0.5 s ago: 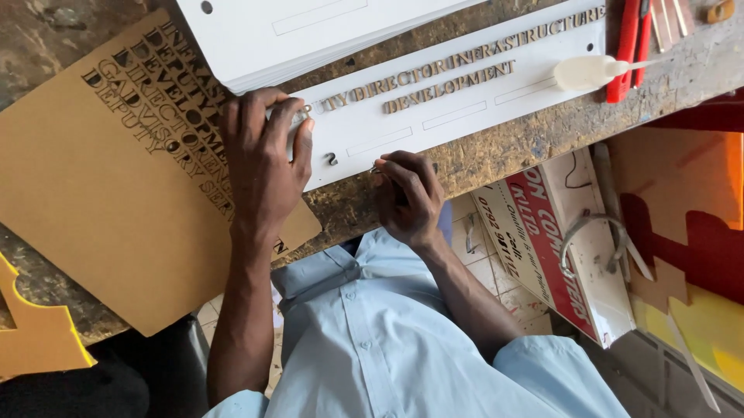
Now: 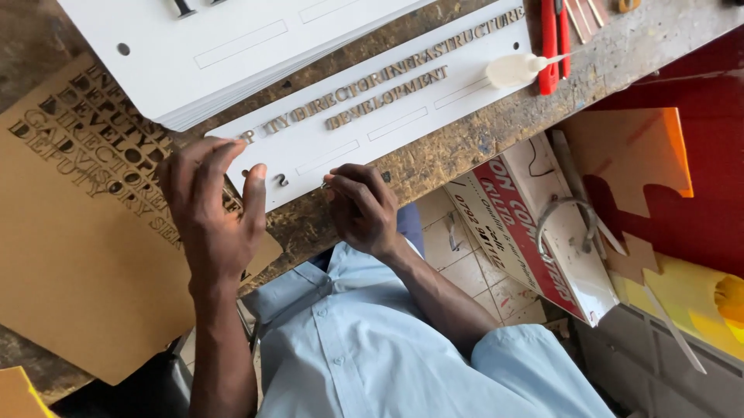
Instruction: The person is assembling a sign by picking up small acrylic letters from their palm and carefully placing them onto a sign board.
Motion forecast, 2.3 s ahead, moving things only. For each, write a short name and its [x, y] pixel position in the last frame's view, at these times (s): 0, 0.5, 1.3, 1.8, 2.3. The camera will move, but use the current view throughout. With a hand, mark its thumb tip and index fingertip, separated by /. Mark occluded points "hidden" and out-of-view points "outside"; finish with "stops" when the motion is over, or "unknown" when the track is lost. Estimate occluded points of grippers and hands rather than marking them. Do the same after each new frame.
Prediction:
left hand: [258, 168]/[243, 144] [312, 210]/[311, 196] [339, 210]/[334, 203] [344, 262]/[324, 237] [239, 292]/[221, 276]
right hand: [334, 192]/[326, 179] [338, 203]/[329, 191] [347, 210]/[339, 202] [349, 220]/[331, 216] [329, 209]/[316, 205]

